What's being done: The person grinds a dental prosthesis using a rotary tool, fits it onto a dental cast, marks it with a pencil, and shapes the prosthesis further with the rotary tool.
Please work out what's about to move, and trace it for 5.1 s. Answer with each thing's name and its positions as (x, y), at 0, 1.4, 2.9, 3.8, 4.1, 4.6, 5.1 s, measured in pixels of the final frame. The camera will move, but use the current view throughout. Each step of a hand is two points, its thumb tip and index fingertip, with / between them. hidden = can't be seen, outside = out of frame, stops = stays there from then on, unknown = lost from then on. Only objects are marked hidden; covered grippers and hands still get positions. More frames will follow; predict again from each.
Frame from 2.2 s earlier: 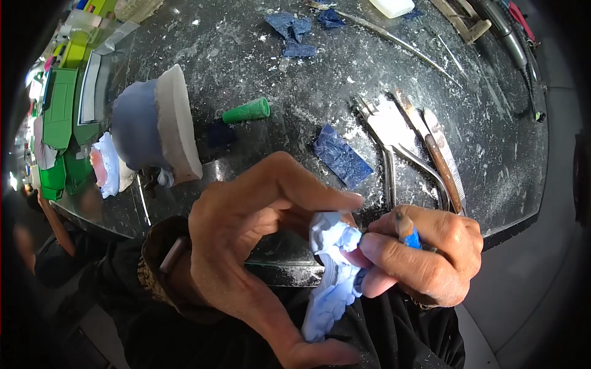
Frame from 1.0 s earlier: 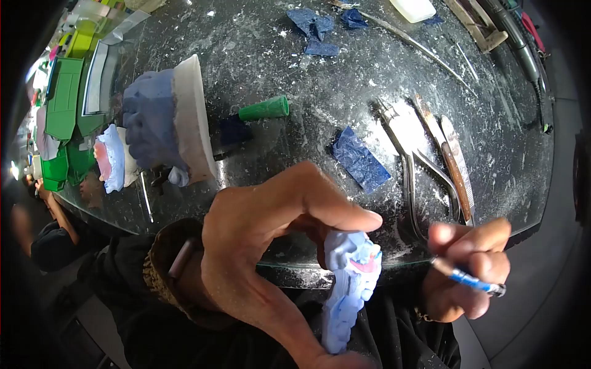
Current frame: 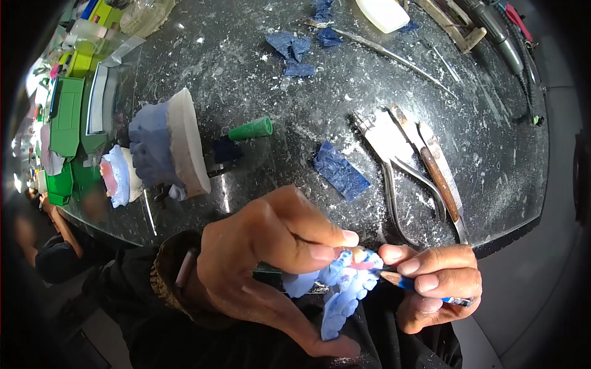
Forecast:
light blue dental cast: (344, 291) (325, 276) (336, 275) (364, 281) (366, 279) (383, 263) (375, 258)
pink dental prosthesis: (362, 262) (326, 269) (331, 264) (351, 290) (353, 288) (355, 283) (354, 281)
short blue pencil: (414, 285) (382, 294) (429, 281) (437, 287) (439, 282) (448, 319) (401, 308)
left hand: (334, 341)/(327, 262) (348, 299)/(363, 250) (362, 301)/(369, 242) (336, 304)/(367, 239) (345, 299)/(378, 246) (348, 300)/(368, 256) (356, 306)/(362, 259)
right hand: (404, 297)/(422, 282) (366, 300)/(393, 298) (396, 304)/(425, 288) (378, 308)/(414, 294) (374, 304)/(415, 290) (416, 334)/(445, 306) (373, 313)/(406, 313)

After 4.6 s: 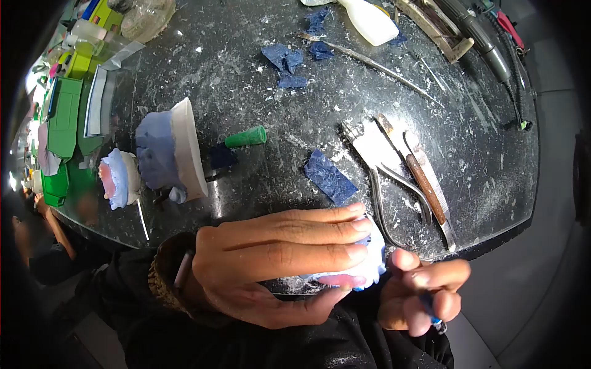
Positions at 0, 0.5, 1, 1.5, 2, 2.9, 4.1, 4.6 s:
light blue dental cast: (368, 262) (360, 257) (361, 256) (363, 258) (368, 261) (328, 264) (329, 275) (329, 277)
short blue pencil: (432, 315) (389, 307) (382, 309) (390, 305) (413, 302) (391, 291) (382, 291) (377, 291)
left hand: (337, 297)/(352, 255) (344, 303)/(347, 257) (342, 303)/(347, 254) (341, 301)/(349, 255) (338, 296)/(346, 264) (331, 292)/(364, 240) (333, 291)/(348, 243) (335, 293)/(353, 246)
right hand: (402, 330)/(428, 303) (361, 312)/(391, 309) (364, 307)/(390, 306) (369, 301)/(397, 303) (396, 312)/(424, 293) (365, 301)/(392, 289) (367, 288)/(380, 292) (374, 287)/(381, 291)

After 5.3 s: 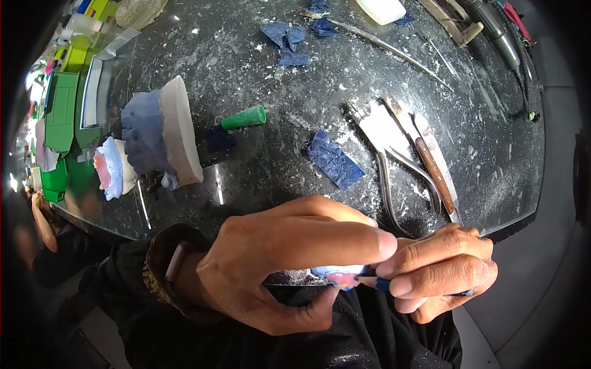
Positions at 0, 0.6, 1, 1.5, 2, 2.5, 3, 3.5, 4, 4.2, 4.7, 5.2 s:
light blue dental cast: (337, 271) (340, 274) (337, 269) (324, 247) (356, 297) (370, 337) outside (286, 354) (292, 350) (294, 348) (301, 347) (307, 332)
pink dental prosthesis: (342, 279) (340, 282) (345, 278) (350, 257) (374, 298) (381, 348) outside (291, 350) (299, 345) (297, 345) (301, 344) (313, 335)
short blue pencil: (386, 285) (381, 284) (415, 273) (447, 163) (476, 134) stops
wooden-handled wax knife: (428, 161) (428, 161) (428, 161) (428, 161) (428, 161) (428, 161) (428, 161) (432, 173) (452, 163) (466, 158) (511, 206) (410, 367)
flat steel tweezers: (437, 155) (437, 155) (437, 155) (437, 155) (437, 155) (437, 155) (437, 155) (437, 155) (461, 153) (471, 144) (472, 173) (472, 173)
left hand: (342, 285)/(365, 234) (342, 290)/(382, 236) (341, 291)/(378, 227) (340, 271)/(358, 205) (338, 334)/(392, 218) (375, 349)/(397, 320) (329, 359)/(357, 338) outside/(353, 342) outside/(351, 342) (322, 368)/(350, 334) (328, 364)/(355, 335) (332, 335)/(350, 319)
right hand: (395, 278)/(394, 286) (395, 294)/(388, 284) (412, 292)/(421, 273) (407, 226)/(450, 169) (376, 282)/(390, 278) (390, 357)/(436, 319) outside (449, 208)/(460, 184) (451, 196)/(471, 185) (459, 181)/(478, 168) (504, 212)/(519, 189) (380, 338)/(374, 338)

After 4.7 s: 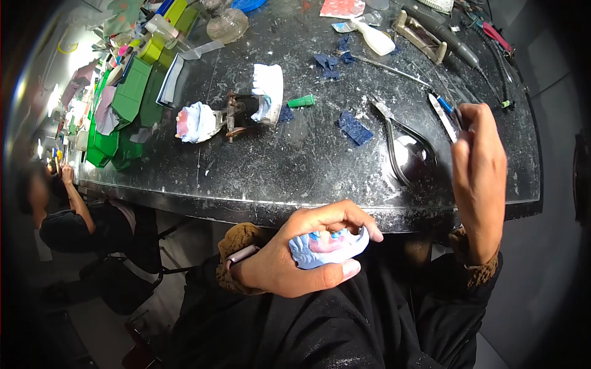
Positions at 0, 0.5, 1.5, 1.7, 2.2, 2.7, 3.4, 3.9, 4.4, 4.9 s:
light blue dental cast: (327, 249) (333, 244) (327, 220) (325, 220) (327, 219) (325, 221) (329, 222) (322, 222) (323, 227) (327, 186)
pink dental prosthesis: (327, 244) (337, 251) (332, 227) (330, 228) (332, 228) (330, 229) (326, 227) (323, 222) (349, 211) (390, 200)
wooden-handled wax knife: (459, 120) (426, 251) (407, 244) (417, 239) (396, 247) (412, 242) (396, 246) (420, 147) (441, 138) (441, 138)
left hand: (350, 273)/(374, 237) (353, 261)/(368, 223) (349, 232)/(358, 197) (347, 232)/(358, 201) (349, 234)/(357, 199) (346, 235)/(357, 202) (348, 233)/(355, 196) (350, 230)/(350, 200) (347, 233)/(340, 209) (338, 187)/(341, 163)
right hand: (464, 135)/(465, 113) (396, 256)/(389, 231) (381, 235)/(376, 213) (388, 228)/(384, 209) (373, 240)/(372, 215) (386, 234)/(381, 214) (371, 243)/(372, 220) (386, 176)/(382, 147) (343, 229)/(352, 201) (395, 208)/(374, 198)

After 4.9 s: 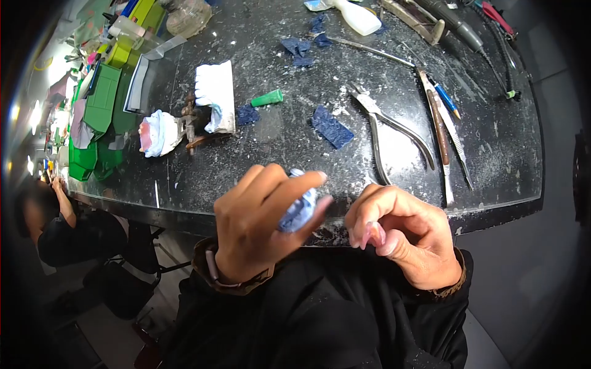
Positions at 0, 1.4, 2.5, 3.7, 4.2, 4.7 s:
light blue dental cast: (298, 208) (294, 176) stops
pink dental prosthesis: (373, 234) (370, 288) (382, 287) (379, 286) (388, 285) (392, 303)
left hand: (317, 199)/(317, 175) (372, 303)/(367, 276) (378, 291)/(389, 274) (380, 295)/(384, 272) (371, 293)/(377, 264) (347, 295)/(360, 284)
right hand: (378, 248)/(354, 229) (396, 284)/(359, 277) (397, 291)/(393, 272) (400, 273)/(408, 260) (397, 274)/(411, 258) (385, 296)/(417, 282)

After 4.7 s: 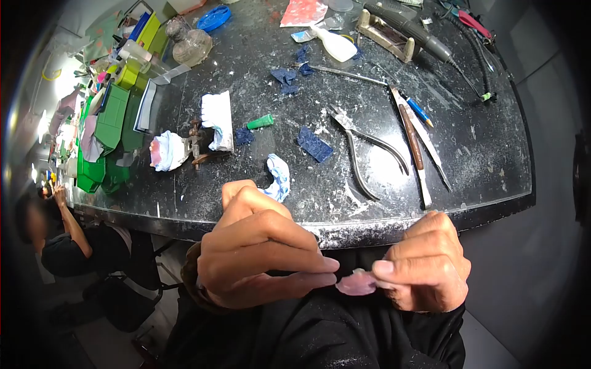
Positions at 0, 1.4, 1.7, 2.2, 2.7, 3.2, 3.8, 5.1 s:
pink dental prosthesis: (356, 283) (350, 292) (346, 284) (359, 273) (412, 274) (442, 263) (321, 104) (314, 101)
left hand: (322, 281)/(327, 265) (337, 305)/(316, 285) (327, 298)/(329, 270) (341, 284)/(341, 257) (394, 269)/(393, 282) (427, 271)/(443, 272) (345, 129)/(318, 76) (334, 115)/(303, 90)
right hand: (352, 279)/(375, 262) (347, 289)/(363, 271) (345, 286)/(360, 264) (353, 265)/(372, 255) (394, 262)/(417, 243) (422, 239)/(457, 219) (350, 135)/(333, 84) (351, 120)/(359, 76)

